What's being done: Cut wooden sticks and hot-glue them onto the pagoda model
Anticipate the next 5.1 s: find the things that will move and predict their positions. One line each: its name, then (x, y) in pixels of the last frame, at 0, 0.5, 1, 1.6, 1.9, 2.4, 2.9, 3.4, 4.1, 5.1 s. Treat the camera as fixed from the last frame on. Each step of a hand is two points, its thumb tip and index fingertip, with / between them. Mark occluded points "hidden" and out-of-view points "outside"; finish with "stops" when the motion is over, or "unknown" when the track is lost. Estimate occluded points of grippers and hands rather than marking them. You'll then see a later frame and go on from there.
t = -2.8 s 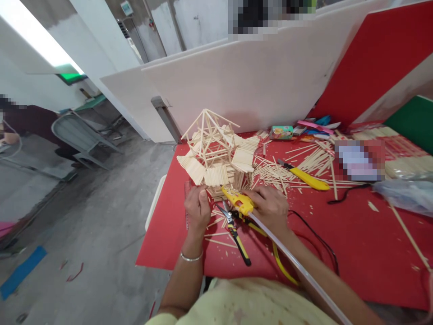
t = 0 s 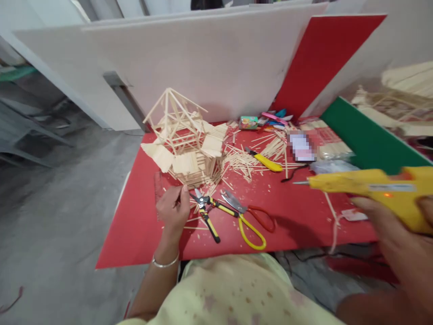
scissors with yellow and red handles: (245, 215) (245, 215) (245, 215) (245, 215) (245, 215) (245, 215) (235, 209) (249, 212) (218, 207) (235, 204)
short wooden stick piece: hidden hidden hidden hidden hidden (208, 195) (197, 194) (203, 195) (193, 198) (187, 195)
left hand: (187, 188)/(189, 194) (217, 198)/(214, 206) (210, 188)/(212, 186) (212, 189)/(214, 190) (215, 189)/(216, 186) (206, 191)/(208, 194) (199, 197)/(199, 196) (205, 197)/(206, 197) (197, 197)/(204, 198) (189, 194)/(189, 200)

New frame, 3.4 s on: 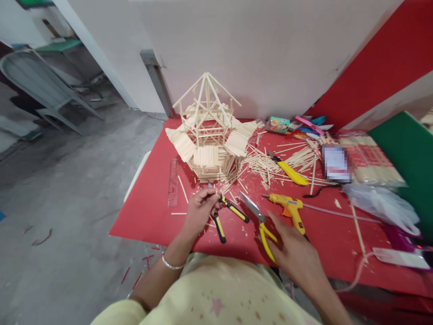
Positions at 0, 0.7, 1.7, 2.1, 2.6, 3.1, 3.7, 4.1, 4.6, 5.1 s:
scissors with yellow and red handles: (264, 221) (234, 210) (250, 210) (247, 206) stops
short wooden stick piece: (218, 192) (208, 193) (201, 188) (203, 190) (204, 184) (194, 177) (191, 166) (191, 164) stops
left hand: (220, 195)/(220, 195) (212, 193)/(219, 195) (204, 187)/(202, 193) (204, 190)/(204, 195) (202, 185)/(204, 187) (191, 171)/(194, 178) (186, 172)/(191, 168) unknown
right hand: (267, 236)/(268, 212) (228, 216)/(231, 202) (250, 220)/(256, 205) (218, 185)/(221, 189) (210, 185)/(213, 190) (199, 184)/(195, 179) (197, 177)/(192, 168) (196, 176)/(191, 166) (194, 172)/(191, 165) (195, 170)/(192, 161)

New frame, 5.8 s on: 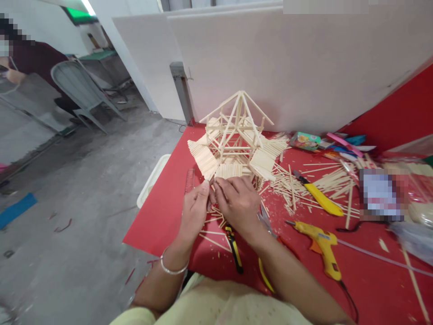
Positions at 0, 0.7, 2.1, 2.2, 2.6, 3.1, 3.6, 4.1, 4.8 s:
short wooden stick piece: (212, 181) (213, 181) (216, 207) (216, 205) (220, 209) (203, 203) (194, 205) (197, 205) (200, 205)
left hand: (208, 183)/(213, 203) (208, 184)/(215, 202) (218, 207)/(215, 207) (216, 206)/(213, 206) (223, 209)/(220, 208) (203, 205)/(203, 205) (194, 207)/(194, 205) (197, 206)/(197, 206) (200, 207)/(200, 206)
right hand: (218, 189)/(216, 179) (218, 190)/(216, 180) (262, 220)/(260, 219) (262, 219)/(259, 218) (254, 222)/(252, 224) (250, 222)/(249, 224) (216, 211)/(217, 213) (217, 211)/(216, 213) (211, 200)/(211, 198)

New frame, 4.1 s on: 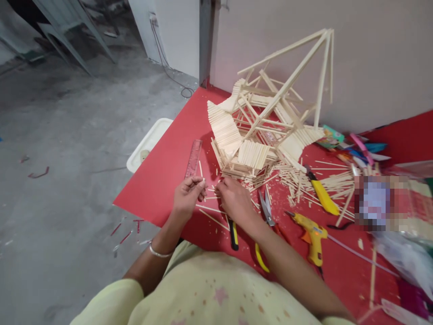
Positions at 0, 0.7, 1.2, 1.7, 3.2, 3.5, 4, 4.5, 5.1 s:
short wooden stick piece: (204, 181) (207, 181) hidden hidden (243, 171) (239, 160) (236, 159) (237, 157) (239, 157)
left hand: (206, 182)/(204, 182) (207, 184)/(206, 182) (212, 175)/(218, 173) (216, 172)/(217, 175) (239, 175)/(237, 165) (234, 170)/(232, 159) (232, 170)/(232, 161) (234, 168)/(234, 160) (235, 167)/(236, 159)
right hand: (223, 191)/(220, 191) (218, 178)/(217, 175) (228, 188)/(227, 186) (236, 201)/(232, 198) (247, 187)/(245, 176) (244, 175)/(241, 163) (240, 176)/(237, 165) (241, 172)/(239, 161) (242, 168)/(242, 156)

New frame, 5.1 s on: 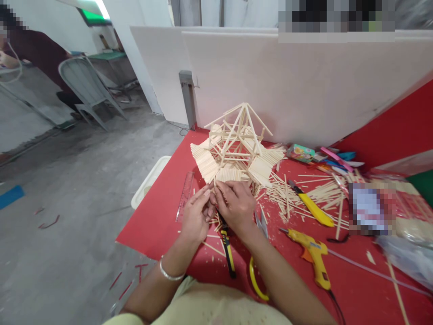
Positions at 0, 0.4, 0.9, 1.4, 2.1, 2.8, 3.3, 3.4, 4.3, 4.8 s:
yellow hot glue gun: (313, 247) (313, 247) (313, 247) (313, 247) (309, 246) (319, 213) (302, 218) (296, 220) (292, 218) (292, 218)
short wooden stick piece: (214, 182) (214, 182) (215, 198) (245, 224) (276, 229) (268, 210) (276, 217) (274, 219) (265, 212) (265, 211)
left hand: (211, 191)/(214, 185) (211, 190)/(213, 186) (214, 201)/(215, 203) (245, 228)/(245, 230) (275, 232)/(271, 236) (270, 214)/(266, 214) (276, 220)/(271, 219) (275, 219)/(269, 217) (266, 214)/(264, 215) (265, 215)/(262, 214)
right hand: (219, 191)/(217, 181) (218, 191)/(217, 181) (221, 212)/(216, 200) (250, 233)/(244, 225) (316, 271)/(321, 263) (316, 231)/(311, 221) (293, 236)/(294, 230) (296, 235)/(293, 230) (292, 230)/(292, 236) (291, 230)/(292, 237)

